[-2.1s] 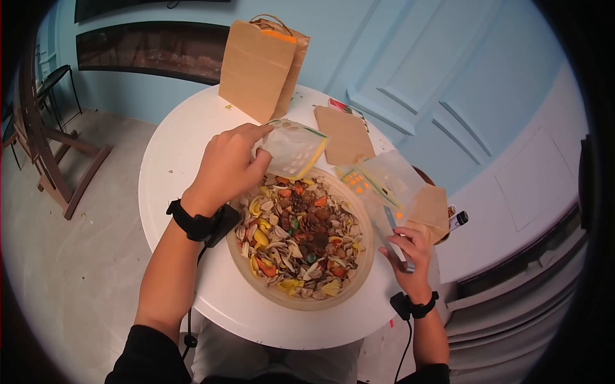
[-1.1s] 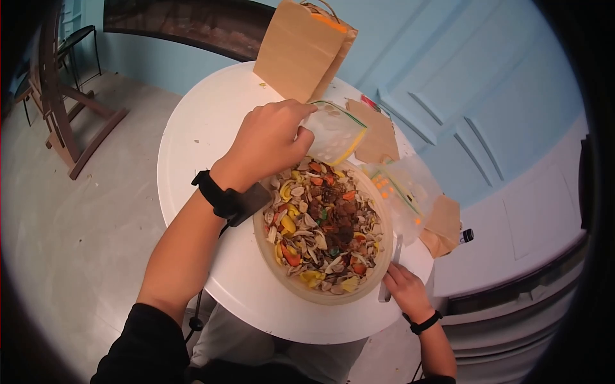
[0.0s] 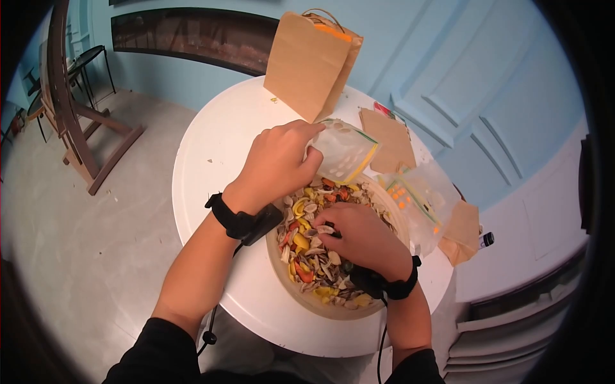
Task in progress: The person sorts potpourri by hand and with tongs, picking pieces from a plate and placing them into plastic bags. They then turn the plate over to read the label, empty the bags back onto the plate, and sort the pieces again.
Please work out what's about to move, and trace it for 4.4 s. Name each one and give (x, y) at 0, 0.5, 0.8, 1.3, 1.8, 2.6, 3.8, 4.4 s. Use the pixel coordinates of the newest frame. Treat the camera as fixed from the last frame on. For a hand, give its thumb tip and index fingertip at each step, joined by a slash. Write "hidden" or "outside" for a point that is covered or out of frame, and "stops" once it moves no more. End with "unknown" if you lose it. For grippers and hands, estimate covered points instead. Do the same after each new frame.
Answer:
clear zip bag with green and yellow seal: (342, 152) (348, 164) (351, 164) (346, 153) (344, 152) (338, 139) (343, 154) (326, 115)
beige dried potpourri piece: (325, 229) (371, 172) (372, 175) hidden hidden hidden hidden hidden
left hand: (311, 151)/(317, 129) (320, 162)/(333, 140) (320, 163)/(334, 140) (315, 153)/(324, 131) (309, 151)/(318, 131) (305, 143)/(312, 120) (316, 153)/(327, 129) (297, 125)/(298, 97)
right hand: (323, 237)/(319, 224) (369, 182)/(368, 168) (367, 184)/(371, 166) (306, 243)/(305, 232) (337, 208)/(339, 203) (287, 206)/(289, 184) (380, 156)/(373, 148) (319, 196)/(315, 180)

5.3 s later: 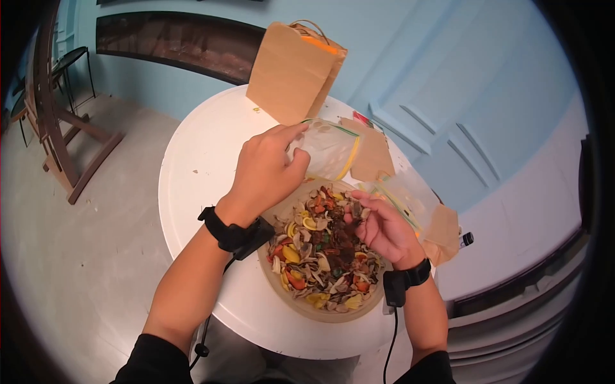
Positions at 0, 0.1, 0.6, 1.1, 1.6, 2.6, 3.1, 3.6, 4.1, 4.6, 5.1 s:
clear zip bag with green and yellow seal: (328, 150) (330, 153) (336, 159) (331, 169) (338, 163) (331, 161) (335, 155) (317, 205) (274, 257) (277, 268) (294, 277)
brown dried potpourri slices: (358, 209) (367, 210) (369, 203) (354, 178) hidden hidden hidden hidden hidden hidden hidden
pale dried potpourri sliver: hidden hidden hidden hidden hidden (365, 228) (381, 221) (355, 199) hidden hidden hidden
left hand: (297, 153)/(304, 126) (299, 154)/(307, 129) (302, 160)/(312, 135) (310, 174)/(325, 151) (305, 164)/(317, 139) (299, 162)/(310, 138) (302, 161)/(315, 136) (271, 229)/(284, 179) (243, 289)/(246, 248) (248, 300)/(252, 261) (268, 312)/(271, 275)
right hand: (364, 199)/(352, 194) (372, 199)/(359, 193) (376, 195)/(364, 187) (374, 171)/(356, 159) (381, 185)/(367, 171) (369, 234)/(368, 234) (387, 230)/(378, 225) (372, 214)/(364, 194) (352, 308)/(353, 294) (341, 301)/(347, 296) (363, 276)/(362, 271)

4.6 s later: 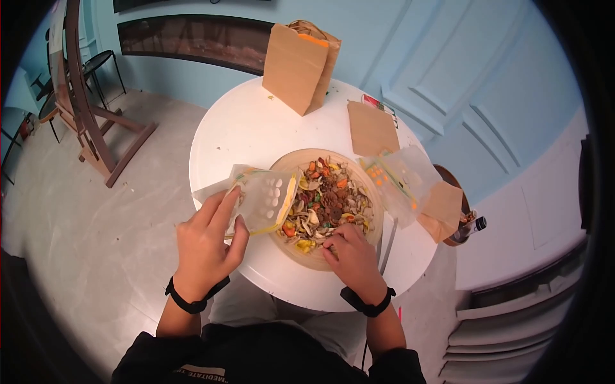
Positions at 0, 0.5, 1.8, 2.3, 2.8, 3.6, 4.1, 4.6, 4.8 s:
clear zip bag with green and yellow seal: (256, 199) (265, 204) (267, 201) (272, 204) (269, 202) (269, 204) (275, 204) stops
left hand: (236, 221)/(238, 191) (247, 230)/(249, 200) (249, 227)/(248, 196) (264, 232)/(267, 203) (254, 225)/(252, 194) (252, 228)/(250, 198) (266, 233)/(267, 204) (257, 226)/(250, 194) (260, 226)/(253, 195)
right hand: (324, 251)/(330, 247) (340, 227)/(341, 224) (336, 225)/(340, 221) (315, 210)/(312, 199) (314, 238)/(320, 234) (321, 232)/(324, 230) (337, 210)/(334, 209) (319, 224)/(319, 211) (316, 228)/(317, 218)

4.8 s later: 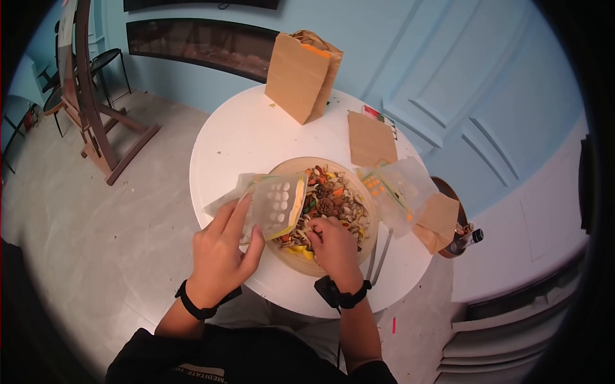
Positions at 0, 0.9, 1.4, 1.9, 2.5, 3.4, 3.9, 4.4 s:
clear zip bag with green and yellow seal: (268, 203) (271, 208) (275, 208) (278, 208) (273, 209) stops
left hand: (254, 227)/(249, 196) (261, 234)/(258, 203) (265, 234)/(263, 203) (273, 237)/(268, 207) (280, 243)/(279, 213) (275, 243)/(270, 214) stops
right hand: (310, 234)/(311, 224) (330, 217)/(334, 206) (348, 216)/(353, 202) (353, 215)/(353, 209) (323, 215)/(318, 204) (354, 248)/(357, 232) (350, 233)/(353, 225) (353, 219)/(350, 214)

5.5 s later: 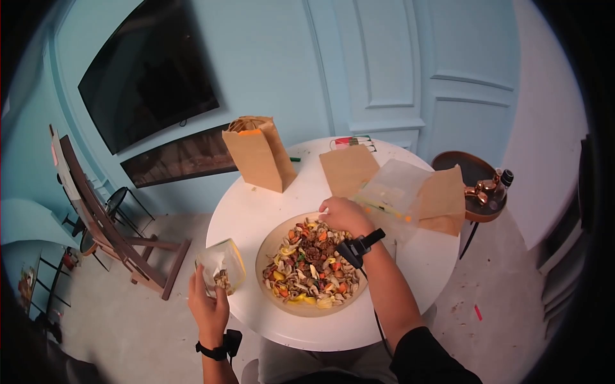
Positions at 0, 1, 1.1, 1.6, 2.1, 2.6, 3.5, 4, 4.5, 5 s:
clear zip bag with green and yellow seal: (222, 266) (245, 244) (251, 242) (263, 250) (259, 250) (256, 250) (257, 261) (258, 261) stops
small tan potpourri piece: hidden hidden hidden hidden hidden hidden (299, 224) (299, 220) (277, 227) hidden
left hand: (214, 288)/(201, 264) (236, 260)/(225, 238) (244, 258)/(233, 238) (257, 270)/(246, 249) (256, 270)/(239, 249) (252, 270)/(236, 251) (256, 281)/(237, 258) (256, 279)/(237, 258) (265, 274)/(245, 253) (258, 275)/(241, 253)
right hand: (322, 217)/(324, 211) (320, 224)/(319, 223) (319, 224)/(318, 221) (312, 229)/(313, 223) (322, 219)/(323, 211) (324, 235)/(330, 227) (302, 228)/(303, 224) (301, 222)/(302, 218) (279, 230)/(277, 227) (277, 235)/(266, 225)

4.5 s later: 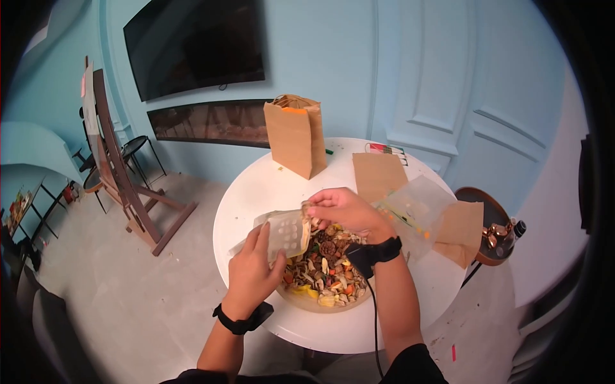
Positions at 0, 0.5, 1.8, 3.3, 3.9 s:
left hand: (281, 253)/(266, 226) (273, 253)/(262, 225) (261, 259)/(250, 231) (265, 261)/(250, 233) (266, 261)/(251, 234)
right hand: (309, 211)/(306, 208) (305, 216)/(295, 203) (353, 238)/(350, 226) (329, 233)/(330, 223) (332, 234)/(330, 229)

